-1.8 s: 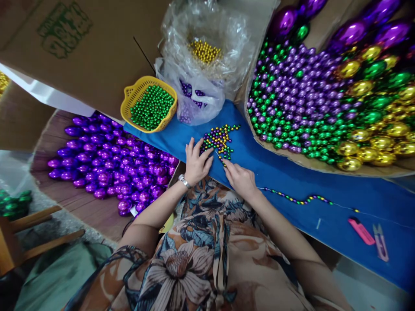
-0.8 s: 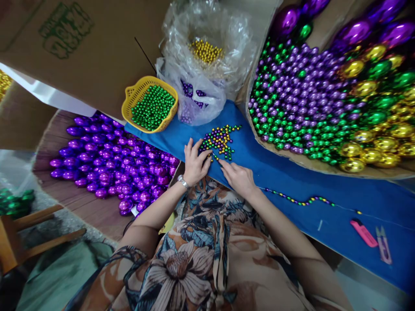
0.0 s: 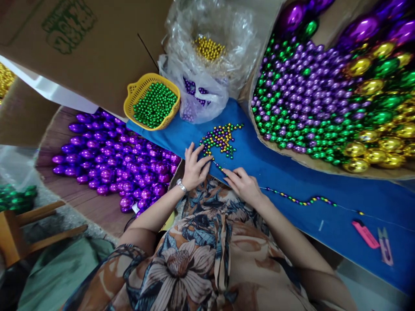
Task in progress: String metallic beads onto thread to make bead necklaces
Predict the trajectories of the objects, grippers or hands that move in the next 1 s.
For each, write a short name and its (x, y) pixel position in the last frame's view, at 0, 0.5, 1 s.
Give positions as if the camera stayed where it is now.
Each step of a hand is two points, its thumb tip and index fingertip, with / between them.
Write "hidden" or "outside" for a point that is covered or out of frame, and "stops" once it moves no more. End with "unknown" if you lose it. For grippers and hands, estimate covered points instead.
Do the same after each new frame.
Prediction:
left hand: (209, 163)/(212, 158) (209, 165)/(211, 160) (203, 160)/(203, 154)
right hand: (227, 179)/(223, 170) (221, 177)/(219, 167) (217, 175)/(214, 165)

